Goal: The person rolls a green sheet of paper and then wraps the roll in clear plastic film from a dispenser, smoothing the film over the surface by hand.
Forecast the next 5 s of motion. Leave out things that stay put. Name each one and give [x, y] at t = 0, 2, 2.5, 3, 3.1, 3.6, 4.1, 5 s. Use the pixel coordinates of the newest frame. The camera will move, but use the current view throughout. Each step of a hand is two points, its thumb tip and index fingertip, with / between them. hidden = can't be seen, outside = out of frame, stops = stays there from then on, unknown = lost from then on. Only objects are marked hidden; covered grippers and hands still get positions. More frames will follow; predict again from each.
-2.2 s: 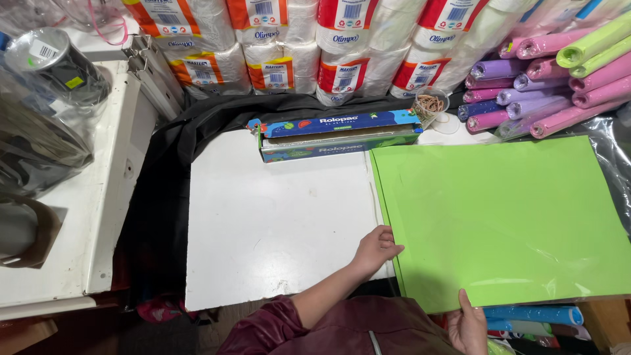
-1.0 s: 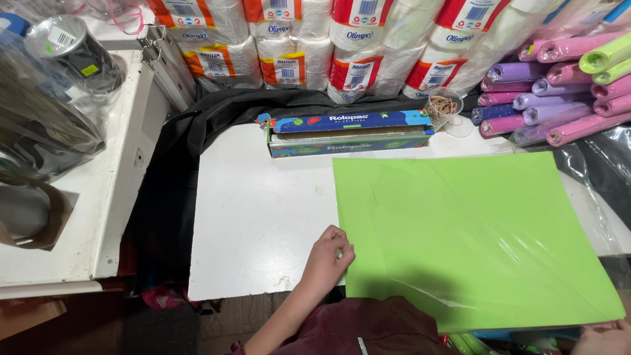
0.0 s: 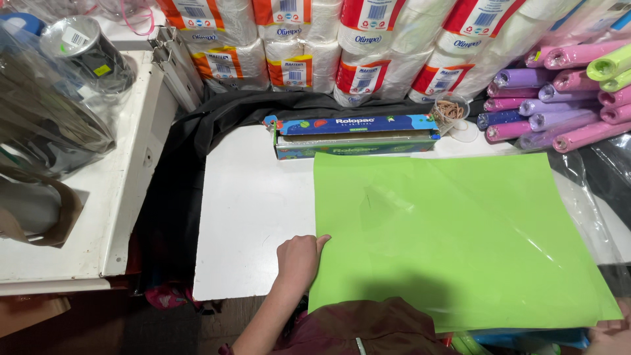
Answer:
green paper sheet: [449, 237] [312, 205] [337, 118] [328, 110] [321, 115] [324, 120] stops
stack of green sheets in clear sleeve: [458, 240] hidden [517, 236] stops
left hand: [330, 237]/[310, 259] [181, 175]/[192, 187] [224, 13]/[222, 38] unknown

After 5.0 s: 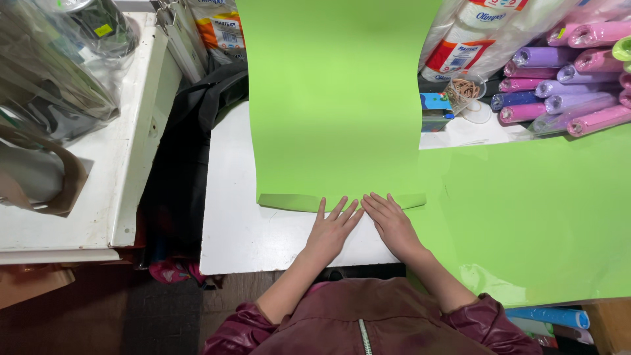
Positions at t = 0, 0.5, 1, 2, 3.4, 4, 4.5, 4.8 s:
green paper sheet: [335, 99] [337, 101] [335, 88] [333, 74] [337, 83] [338, 89] [335, 99] [336, 100]
left hand: [344, 225]/[361, 209] [283, 219]/[287, 204] [270, 199]/[274, 196] [264, 181]/[263, 182] [273, 186]/[265, 175] [272, 178]/[271, 169] [267, 170]/[269, 165] [307, 177]/[311, 168]
right hand: [373, 215]/[361, 202] [394, 212]/[389, 201] [398, 195]/[396, 192] [402, 174]/[404, 169] [398, 177]/[401, 168] [395, 170]/[395, 163] [395, 165]/[399, 162] [393, 161]/[397, 159]

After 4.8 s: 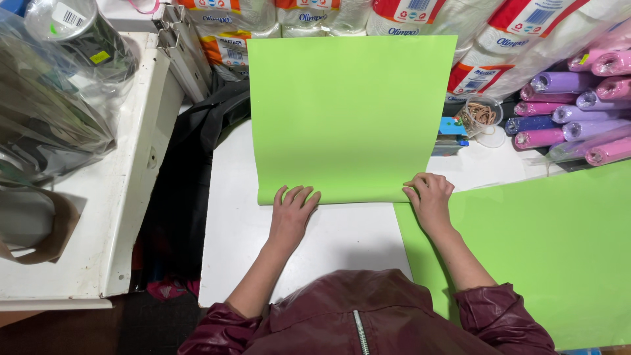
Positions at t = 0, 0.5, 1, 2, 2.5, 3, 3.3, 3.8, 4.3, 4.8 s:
green paper sheet: [345, 123] [346, 124] [341, 130] [336, 160] [342, 172] [351, 189] [348, 200] [346, 203] [347, 203] [351, 200]
left hand: [313, 205]/[318, 195] [307, 186]/[320, 178] [322, 187]/[320, 175] [302, 184]/[306, 181] [299, 192]/[303, 190] [307, 213]/[310, 198] [305, 201]/[312, 196] [315, 222]/[318, 196] [311, 210]/[318, 196] [318, 217]/[323, 197]
right hand: [404, 188]/[408, 185] [381, 191]/[386, 178] [379, 183]/[385, 172] [385, 199]/[391, 184] [395, 194]/[394, 177] [397, 199]/[398, 174] [391, 216]/[395, 197] [393, 217]/[392, 202] [392, 217]/[393, 199] [396, 203]/[391, 183]

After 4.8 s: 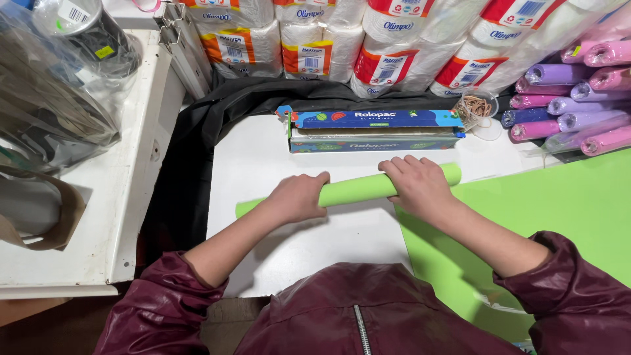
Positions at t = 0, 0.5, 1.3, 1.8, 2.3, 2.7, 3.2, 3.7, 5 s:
green paper sheet: [350, 191] [360, 203] [390, 203] [489, 125] [460, 131] [437, 135] [416, 136] [313, 139] [439, 146]
blue Rolopac film dispenser box: [375, 131] [375, 131] [375, 131] [375, 130] [361, 132] [337, 134] [333, 133] stops
left hand: [318, 208]/[323, 189] [325, 226]/[337, 200] [272, 166]/[293, 158] [306, 142]/[314, 137] [295, 143]/[299, 141] [264, 148]/[263, 142] [259, 143]/[257, 138] [258, 147]/[252, 138] [266, 149]/[265, 140]
right hand: [394, 194]/[389, 175] [389, 197]/[377, 183] [389, 217]/[365, 197] [476, 143]/[489, 132] [452, 144]/[461, 130] [429, 147]/[435, 130] [409, 147]/[408, 130] [315, 150]/[309, 133] [430, 158]/[420, 142]

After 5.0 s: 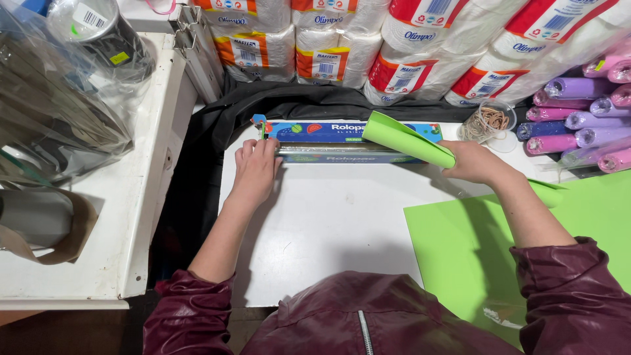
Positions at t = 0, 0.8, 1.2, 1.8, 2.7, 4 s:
green paper sheet: [456, 160] [451, 158] [471, 143] [513, 120] [564, 103] [560, 283]
clear plastic film: hidden [358, 150] [362, 142] [368, 112] [398, 65] [381, 230]
left hand: [279, 157]/[278, 148] [291, 152]/[294, 147] [281, 141]/[290, 136] [261, 108]/[274, 98] [266, 21]/outside [275, 295]/[287, 277]
right hand: [446, 171]/[436, 154] [443, 172]/[440, 165] [454, 162]/[442, 139] [488, 134]/[475, 103] [576, 74]/[576, 14] [531, 299]/[517, 249]

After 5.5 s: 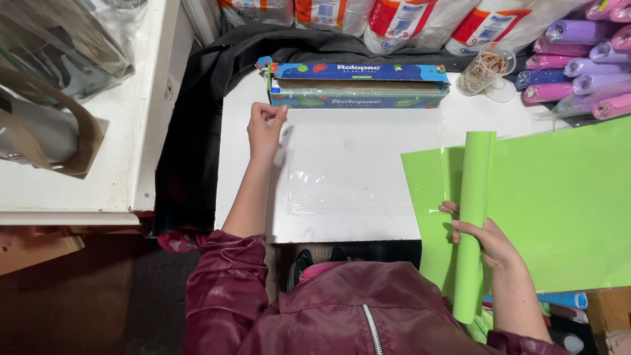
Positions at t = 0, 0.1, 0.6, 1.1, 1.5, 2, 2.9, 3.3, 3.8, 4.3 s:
green paper sheet: [473, 225] [473, 224] [474, 223] [447, 197] [386, 189] [379, 185] [380, 188] [390, 184] stops
left hand: [284, 109]/[274, 114] [286, 100]/[276, 106] [280, 100]/[270, 100] [297, 186]/[278, 154] [290, 209]/[278, 183] [283, 202]/[276, 186] [299, 205]/[297, 206] [296, 205]/[292, 205] [293, 197]/[289, 197] [354, 202]/[349, 196]
right hand: [451, 223]/[445, 219] [450, 222]/[447, 218] [452, 220]/[450, 206] [437, 201]/[451, 180] [366, 199]/[363, 180] [357, 218]/[359, 201] [359, 208]/[366, 205] [374, 197]/[373, 197] stops

